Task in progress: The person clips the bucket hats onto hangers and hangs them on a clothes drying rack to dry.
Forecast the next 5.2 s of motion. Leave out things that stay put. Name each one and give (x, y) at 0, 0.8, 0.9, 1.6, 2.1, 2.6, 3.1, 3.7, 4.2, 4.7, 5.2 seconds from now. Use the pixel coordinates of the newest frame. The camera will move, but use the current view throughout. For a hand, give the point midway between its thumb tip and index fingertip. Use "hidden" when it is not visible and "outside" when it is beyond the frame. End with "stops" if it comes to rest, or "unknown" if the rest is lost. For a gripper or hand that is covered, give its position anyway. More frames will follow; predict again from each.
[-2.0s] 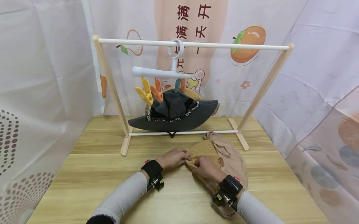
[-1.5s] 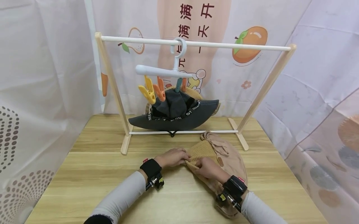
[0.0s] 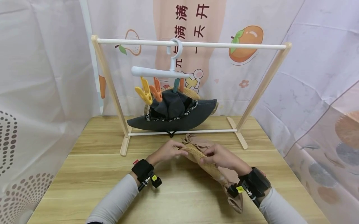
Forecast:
tan woven bucket hat with beige fabric brim: (209, 166) (210, 158) (210, 158) (196, 146) (190, 144) (183, 143) (174, 139) (166, 137) (159, 133) stops
left hand: (192, 154) (193, 144) (192, 143) (188, 131) (187, 130) (179, 126) (170, 123) (160, 118) (152, 112) (155, 102) (160, 87)
right hand: (208, 164) (207, 153) (207, 152) (205, 141) (199, 138) (193, 131) (183, 126) (174, 121) (167, 115) stops

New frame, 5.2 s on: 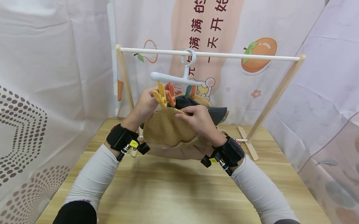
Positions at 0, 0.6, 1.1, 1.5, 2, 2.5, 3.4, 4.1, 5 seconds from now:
left hand: (174, 92) (173, 95) (172, 96) (171, 97) (170, 98) (167, 100) (161, 116) (159, 125) (160, 130)
right hand: (179, 116) (176, 113) (176, 112) (177, 113) (179, 116) (180, 125) (176, 139) (190, 136) (197, 132)

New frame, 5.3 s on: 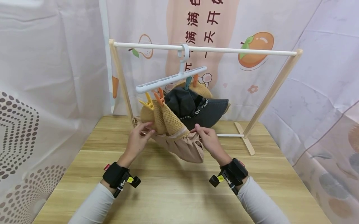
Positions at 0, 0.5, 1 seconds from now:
left hand: (156, 128) (151, 129) (146, 132)
right hand: (197, 129) (201, 130) (208, 133)

